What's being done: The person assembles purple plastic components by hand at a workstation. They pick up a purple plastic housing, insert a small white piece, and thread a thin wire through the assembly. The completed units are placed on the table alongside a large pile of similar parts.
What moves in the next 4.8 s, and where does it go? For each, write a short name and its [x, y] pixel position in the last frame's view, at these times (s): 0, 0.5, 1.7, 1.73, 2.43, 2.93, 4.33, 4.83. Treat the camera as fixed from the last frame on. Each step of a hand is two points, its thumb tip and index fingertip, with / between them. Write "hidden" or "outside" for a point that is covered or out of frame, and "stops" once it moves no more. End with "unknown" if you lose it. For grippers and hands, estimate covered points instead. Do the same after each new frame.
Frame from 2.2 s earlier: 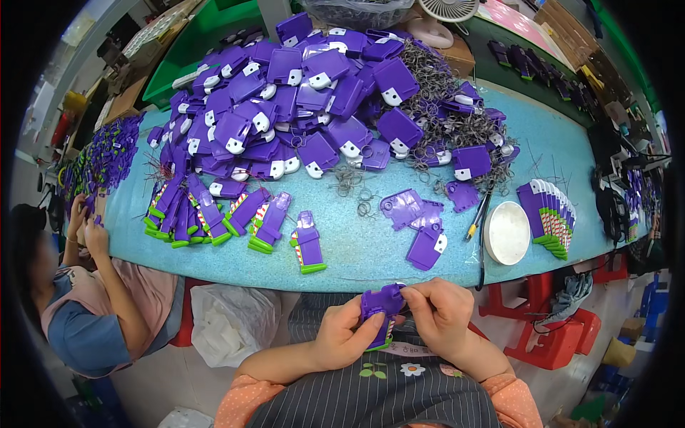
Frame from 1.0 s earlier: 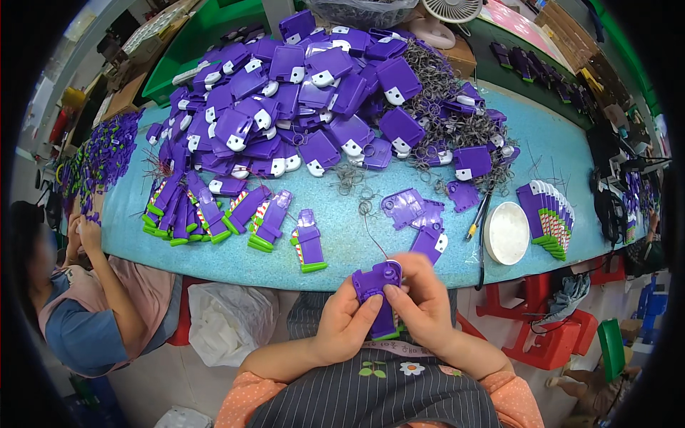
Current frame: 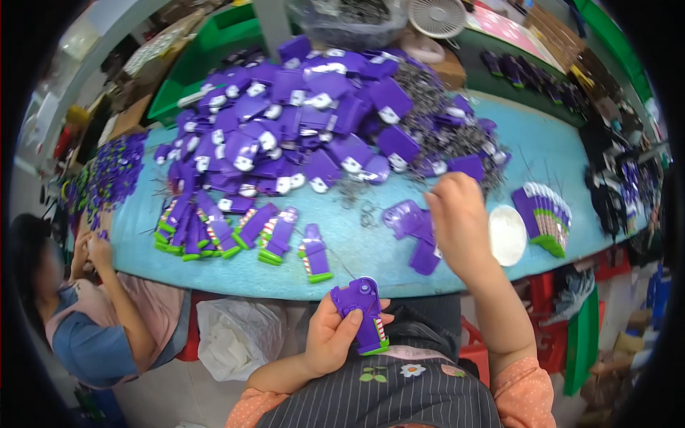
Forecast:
purple housing with striped green-tipped insert: [361, 311] [404, 321] [417, 350] [414, 349] [397, 341] [403, 336] [422, 306] [524, 204]
purple cover with white corner: [425, 257] [425, 257] [425, 257] [425, 257] [404, 326] [409, 321] [423, 301] [520, 196]
purple housing half: [398, 147] [398, 147] [398, 147] [398, 147] [398, 147] [398, 147] [398, 147] [394, 190]
left hand: [356, 312]/[364, 289] [402, 325]/[413, 302] [405, 355]/[420, 337] [401, 353]/[418, 335] [401, 349]/[408, 319] [402, 335]/[403, 323] [416, 319]/[415, 292] [378, 160]/[392, 142]
right hand: [431, 198]/[438, 195] [521, 253]/[524, 255] [438, 321]/[435, 308] [436, 309]/[433, 293] [414, 323]/[405, 305] [417, 318]/[418, 300] [433, 315]/[436, 301] [526, 206]/[535, 199]

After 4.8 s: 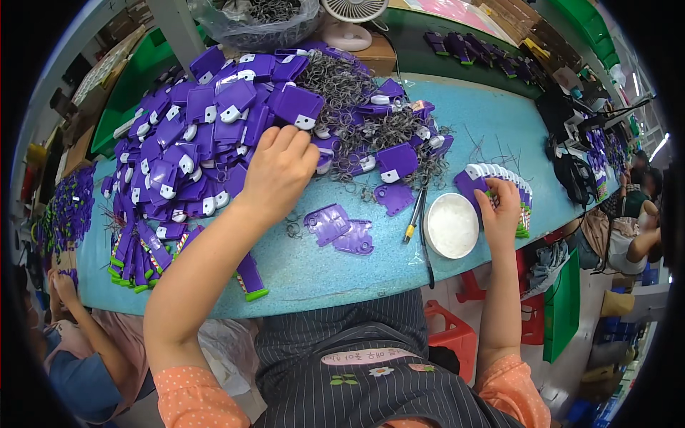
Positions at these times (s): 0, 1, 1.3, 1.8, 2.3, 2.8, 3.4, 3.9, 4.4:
purple housing half: [316, 194] [318, 291] [196, 254] [245, 293] [272, 265] [284, 282] [268, 291] [301, 317] [308, 312]
purple cover with white corner: hidden [354, 291] [355, 255] stops
purple striped insert with green end: [250, 278] [250, 278] [250, 278] [318, 279] [314, 282] [296, 298] [288, 320] [316, 344] [313, 328]
left hand: [301, 164]/[313, 144] [303, 303]/[307, 279] [187, 254]/[201, 248] [235, 295]/[242, 286] [268, 275]/[278, 261] [291, 291]/[297, 279] [282, 298]/[292, 284] [304, 327]/[310, 302] [315, 324]/[314, 305]
right hand: [479, 192]/[489, 183] [345, 310]/[360, 258] [275, 308]/[262, 254] [321, 307]/[313, 281] [332, 304]/[328, 283] [332, 279]/[326, 262] [314, 293]/[310, 287] [329, 309]/[328, 302] [328, 301]/[333, 296]

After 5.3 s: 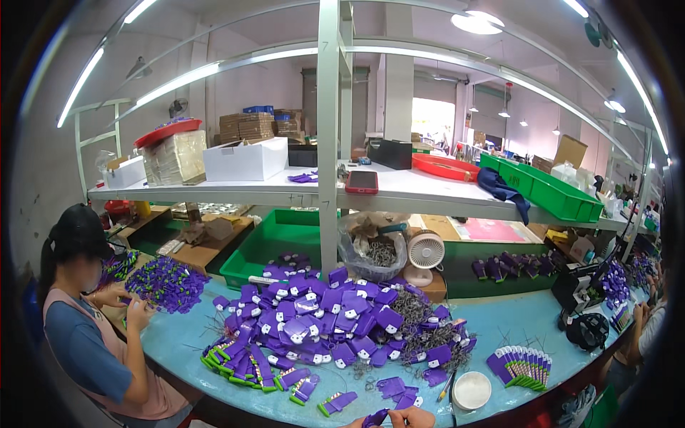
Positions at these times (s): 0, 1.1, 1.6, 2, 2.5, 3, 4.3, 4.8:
purple housing half: [376, 419] outside outside outside outside outside [353, 409] [383, 391]
purple striped insert with green end: hidden outside outside outside outside outside [362, 423] [385, 406]
left hand: outside/[375, 415] outside outside outside outside outside [357, 414]/[361, 402] [384, 398]/[388, 388]
right hand: [390, 412]/[398, 418] outside outside outside [406, 396]/[410, 392] outside/[373, 421] [402, 391]/[401, 386] [409, 393]/[410, 392]

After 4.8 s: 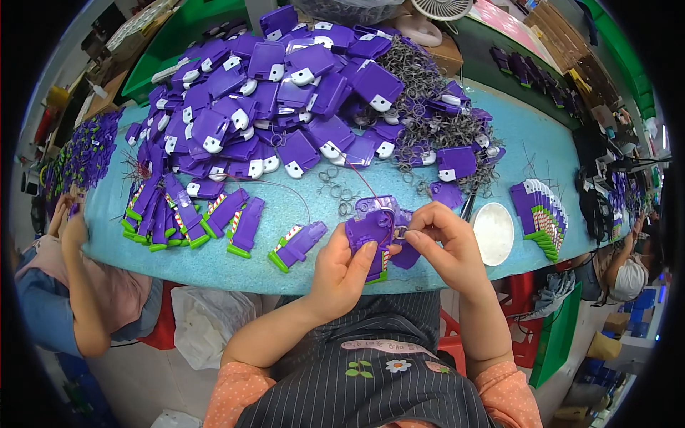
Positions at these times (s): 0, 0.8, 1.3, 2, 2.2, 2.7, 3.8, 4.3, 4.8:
purple housing half: [370, 230] [380, 216] [384, 219] [371, 189] [402, 268] [405, 286] [365, 314] [370, 310] [373, 311]
purple cover with white corner: [407, 255] [407, 255] [407, 255] [407, 255] [407, 255] [407, 255] [424, 282] [393, 359] [383, 359]
purple striped insert with green end: [375, 262] [387, 263] [392, 272] [375, 242] [393, 305] [399, 325] [369, 352] [369, 346] [375, 342]
small metal spring: [400, 232] [432, 229] [440, 224] [511, 230] [488, 234] [437, 288] [375, 302] [382, 299] [385, 297]
left hand: [373, 244]/[379, 222] [385, 228]/[391, 215] [388, 232]/[401, 222] [378, 202]/[382, 188] [401, 282]/[410, 261] [400, 309]/[414, 280] [366, 338]/[374, 306] stops
right hand: [412, 235]/[414, 231] [444, 231]/[439, 230] [445, 229]/[441, 228] [519, 237]/[523, 240] [500, 239]/[503, 241] [448, 292]/[446, 286] [421, 291]/[435, 280] [402, 364]/[409, 347] [398, 363]/[408, 353]

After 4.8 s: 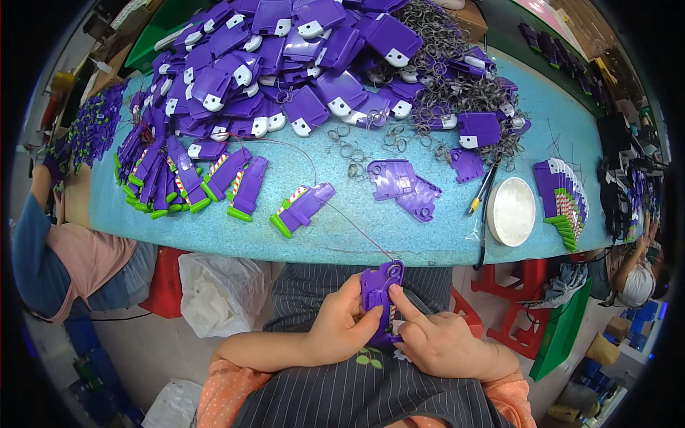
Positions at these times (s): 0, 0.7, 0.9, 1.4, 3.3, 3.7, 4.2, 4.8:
purple housing half: [380, 285] [388, 293] [391, 297] [393, 303] [374, 288] [375, 311] [379, 312] [380, 298]
purple cover with white corner: [387, 338] [436, 319] [411, 297] [399, 301] [375, 282] [376, 307] [380, 308] [381, 293]
purple striped insert with green end: [380, 319] [382, 332] [386, 338] [389, 339] hidden hidden hidden hidden
left hand: [375, 310]/[384, 275] [387, 320]/[398, 286] [394, 325]/[407, 289] [396, 327]/[406, 295] [378, 297]/[382, 277] [380, 318]/[383, 305] [380, 317]/[388, 302] [390, 310]/[391, 290]
right hand: [402, 344]/[414, 334] [444, 319]/[448, 299] [424, 297]/[418, 274] [408, 299]/[403, 275] [389, 305]/[394, 293] [392, 319]/[399, 307] [394, 318]/[401, 288] [394, 316]/[404, 292]

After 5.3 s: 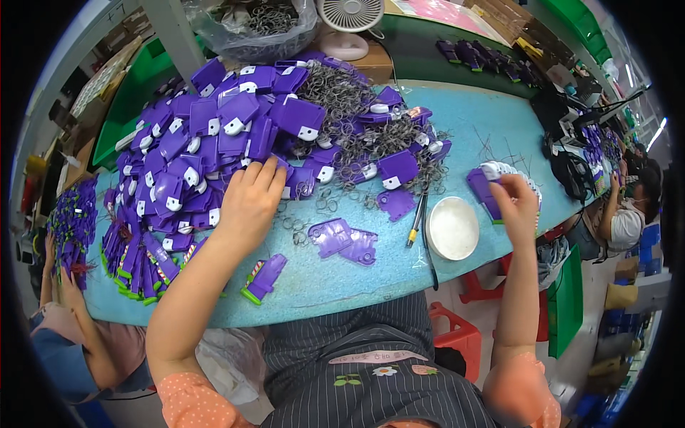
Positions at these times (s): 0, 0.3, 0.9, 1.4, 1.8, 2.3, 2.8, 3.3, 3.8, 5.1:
purple housing half: [276, 171] [287, 212] [332, 311] [213, 272] [281, 291] [332, 335] [309, 315] [332, 329] [315, 317] [315, 306]
purple cover with white corner: hidden hidden [332, 312] [340, 269] stops
purple striped insert with green end: [264, 277] [264, 277] [264, 277] [264, 288] [291, 318] [328, 354] [322, 344] [318, 338] [313, 332] [335, 337]
left hand: [268, 196]/[280, 168] [274, 236]/[280, 215] [327, 325]/[325, 293] [214, 280]/[223, 269] [276, 299]/[281, 282] [327, 346]/[331, 333] [311, 328]/[322, 303] [336, 340]/[335, 318] [323, 329]/[316, 305] [320, 316]/[325, 294]
right hand: [495, 188]/[500, 181] [445, 228]/[464, 194] [342, 328]/[342, 283] [297, 287]/[277, 267] [308, 317]/[288, 303] [339, 260]/[326, 256] [342, 308]/[336, 296] [336, 309]/[337, 299] [334, 325]/[325, 301] [387, 243]/[382, 221]

